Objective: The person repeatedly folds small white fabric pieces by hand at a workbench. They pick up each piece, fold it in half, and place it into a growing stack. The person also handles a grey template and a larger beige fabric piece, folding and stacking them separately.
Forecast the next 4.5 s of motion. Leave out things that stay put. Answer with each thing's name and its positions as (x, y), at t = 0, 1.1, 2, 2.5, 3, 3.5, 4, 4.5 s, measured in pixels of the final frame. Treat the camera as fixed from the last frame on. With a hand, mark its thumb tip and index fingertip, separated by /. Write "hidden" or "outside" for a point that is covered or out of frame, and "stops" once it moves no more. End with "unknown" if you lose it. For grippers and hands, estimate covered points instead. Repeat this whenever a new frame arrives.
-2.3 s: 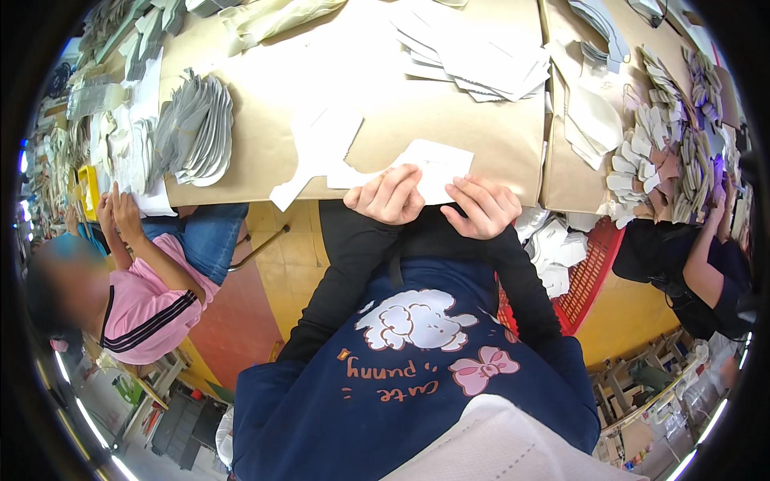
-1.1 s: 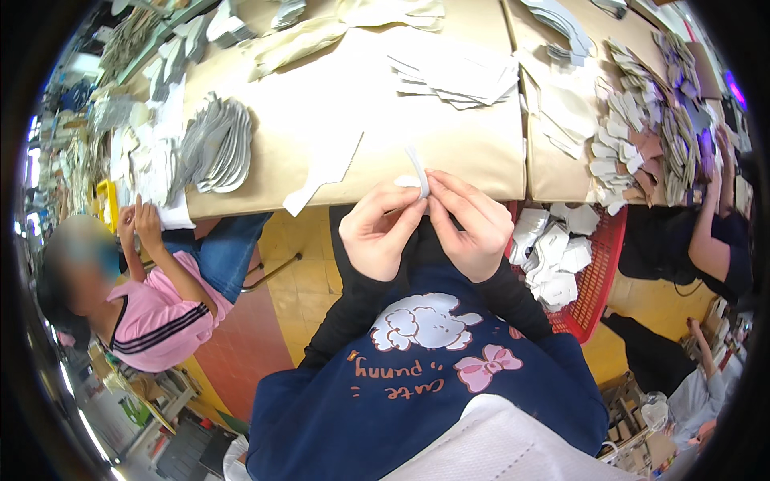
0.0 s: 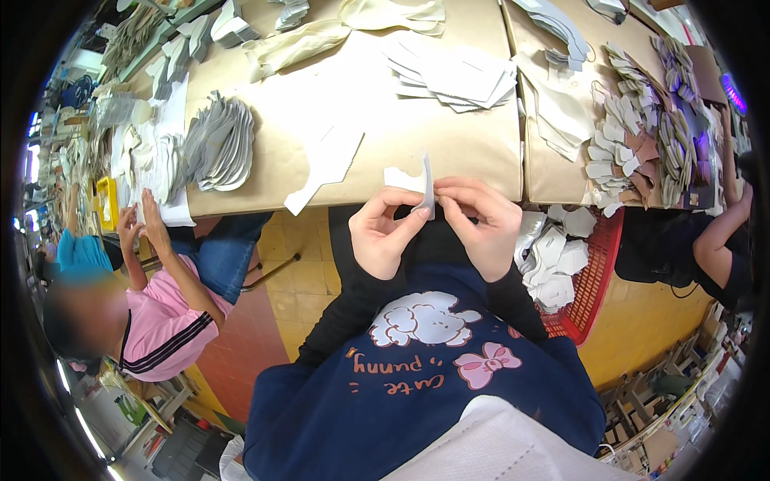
white and grey slotted fabric piece: (423, 185) (381, 150) (387, 158) (399, 160) (415, 178) (404, 177) (338, 164) (315, 167)
small white printed label: hidden hidden hidden hidden (451, 141) (456, 150) (499, 130) (445, 166)
small cream adhesive patch: hidden hidden hidden hidden (452, 144) (457, 153) (499, 133) (445, 169)
left hand: (424, 212)/(422, 199) (420, 173)/(421, 164) (410, 198)/(404, 188) (407, 186)/(406, 171) (398, 195)/(408, 183) (390, 190)/(393, 182) (306, 150)/(300, 138) (426, 167)/(423, 161)
right hand: (441, 199)/(443, 188) (434, 160)/(429, 148) (426, 184)/(419, 169) (422, 172)/(420, 163) (474, 134)/(472, 129) (459, 144)/(462, 118) (510, 133)/(515, 108) (461, 161)/(466, 137)

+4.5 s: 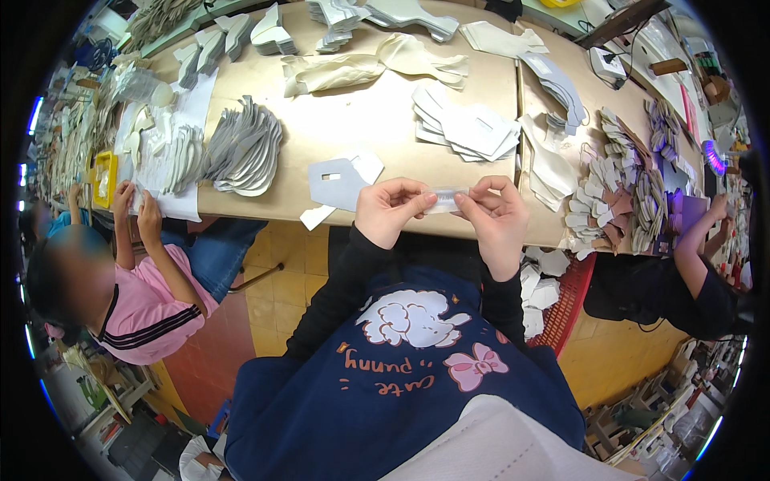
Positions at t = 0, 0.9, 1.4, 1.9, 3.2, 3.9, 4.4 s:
small white printed label: (446, 200) (428, 198) (433, 205) (434, 200) (422, 207) (428, 200) (435, 212)
small cream adhesive patch: (446, 202) (426, 201) (433, 208) (436, 200) (435, 204) (429, 197) (435, 213)
left hand: (430, 198)/(428, 193) (414, 196)/(415, 192) (418, 201)/(418, 203) (421, 203)/(427, 197) (416, 211)/(421, 212) (418, 200)/(422, 195) (429, 204)/(432, 196)
right hand: (461, 197)/(467, 178) (459, 191)/(458, 181) (446, 196)/(443, 202) (441, 203)/(439, 204) (445, 208)/(439, 205) (446, 198)/(443, 194) (449, 204)/(450, 203)

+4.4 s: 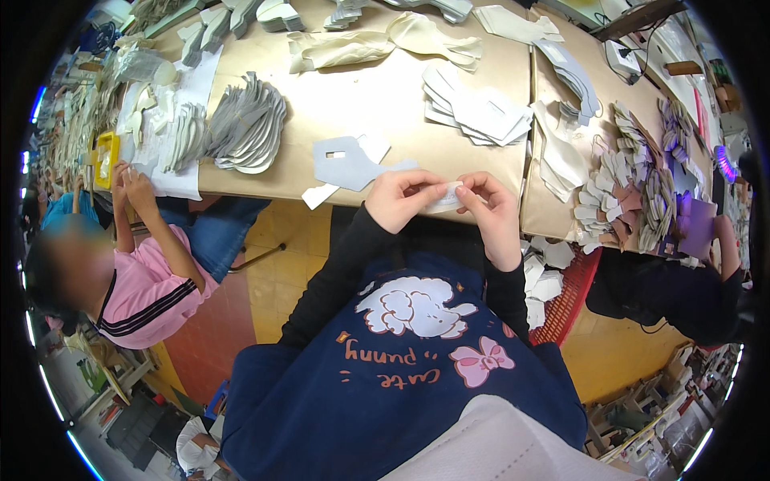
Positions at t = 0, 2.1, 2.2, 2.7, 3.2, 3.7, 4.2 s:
left hand: (439, 190)/(442, 182) (427, 214)/(449, 201) (427, 212)/(449, 198) (428, 210)/(449, 196) stops
right hand: (460, 191)/(460, 190) (475, 196)/(472, 193) (472, 194)/(471, 191) (469, 193)/(471, 185) (465, 193)/(469, 190) (463, 193)/(468, 184) (470, 191)/(471, 185)

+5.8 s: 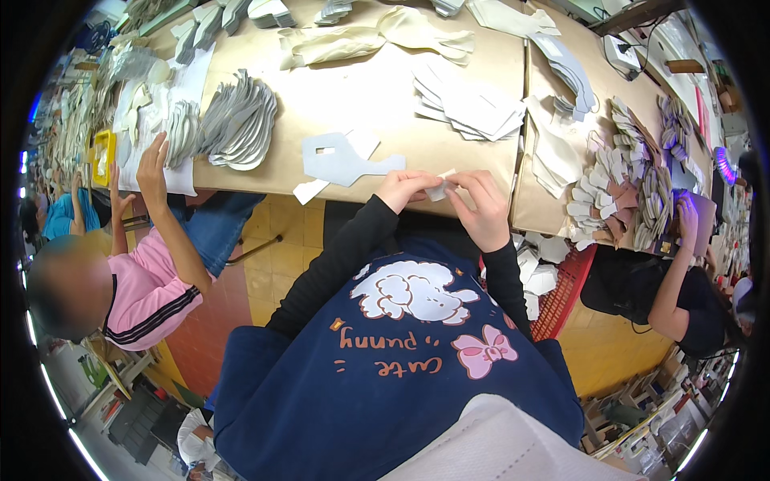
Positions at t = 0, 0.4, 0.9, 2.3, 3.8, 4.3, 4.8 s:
small white printed label: (440, 186) (446, 180) (430, 202) (447, 215) (471, 185) (462, 182) (440, 195)
small cream adhesive patch: (438, 190) (442, 180) (423, 158) (433, 182) stops
left hand: (435, 176)/(441, 183) (436, 176)/(443, 180) (415, 154)/(418, 161) (431, 215)/(435, 214) (420, 196)/(431, 181) (426, 228)/(439, 193) (430, 198)/(434, 193)
right hand: (453, 191)/(455, 179) (450, 188)/(453, 182) (449, 211)/(450, 207) (449, 213)/(458, 215) (479, 189)/(480, 186) (470, 186)/(469, 179) (448, 201)/(444, 186)

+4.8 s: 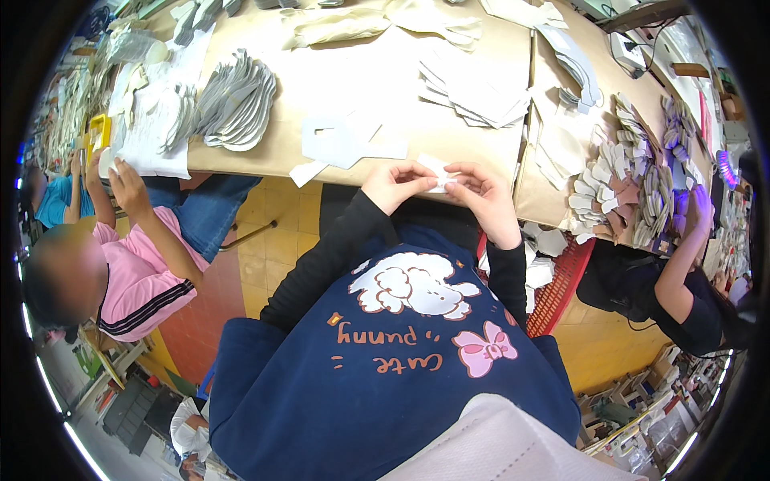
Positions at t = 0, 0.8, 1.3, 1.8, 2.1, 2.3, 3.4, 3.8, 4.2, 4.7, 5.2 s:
small white printed label: (442, 180) (436, 183) (431, 181) (432, 168) stops
left hand: (431, 183)/(435, 178) (424, 182)/(424, 179) (422, 180)/(422, 176) (416, 169)/(422, 158) (413, 172)/(414, 162) (414, 169)/(411, 162) (412, 173)/(406, 173) stops
right hand: (449, 187)/(445, 171) (438, 185)/(434, 172) (441, 181)/(436, 177) (442, 169)/(439, 165) (436, 171)/(436, 168) (433, 173)/(432, 171) (440, 174)/(440, 181) stops

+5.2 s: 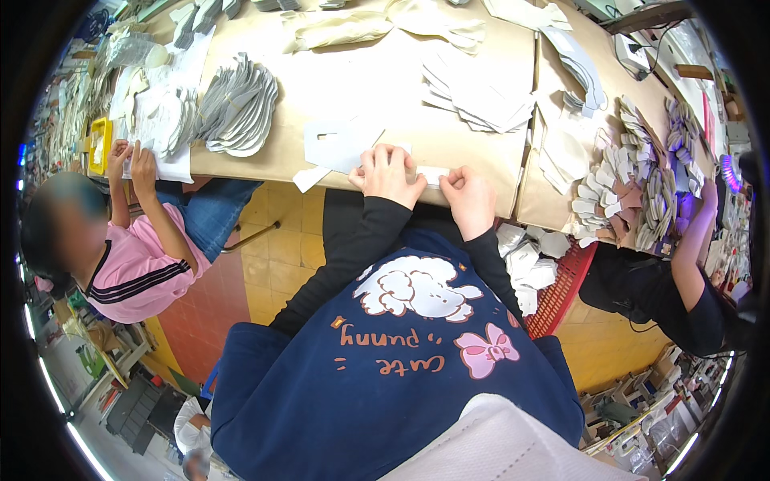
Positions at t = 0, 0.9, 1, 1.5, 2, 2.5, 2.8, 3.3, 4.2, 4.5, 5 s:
white and grey slotted fabric piece: (338, 146) (338, 146) (338, 146) (341, 148) (357, 156) (442, 192) (426, 201) (427, 183) stops
left hand: (418, 176)/(410, 173) (413, 202)/(419, 180) (408, 200)/(418, 179) (337, 150)/(305, 124) (340, 156)/(325, 120) (416, 208)/(424, 183) (417, 199)/(408, 171) (416, 179)/(410, 173) stops
right hand: (444, 180)/(450, 180) (434, 201)/(434, 176) (439, 199)/(440, 173) (505, 190)/(499, 178) (483, 181)/(479, 170) (469, 191)/(450, 172) (450, 200)/(451, 175) (453, 184)/(457, 180) stops

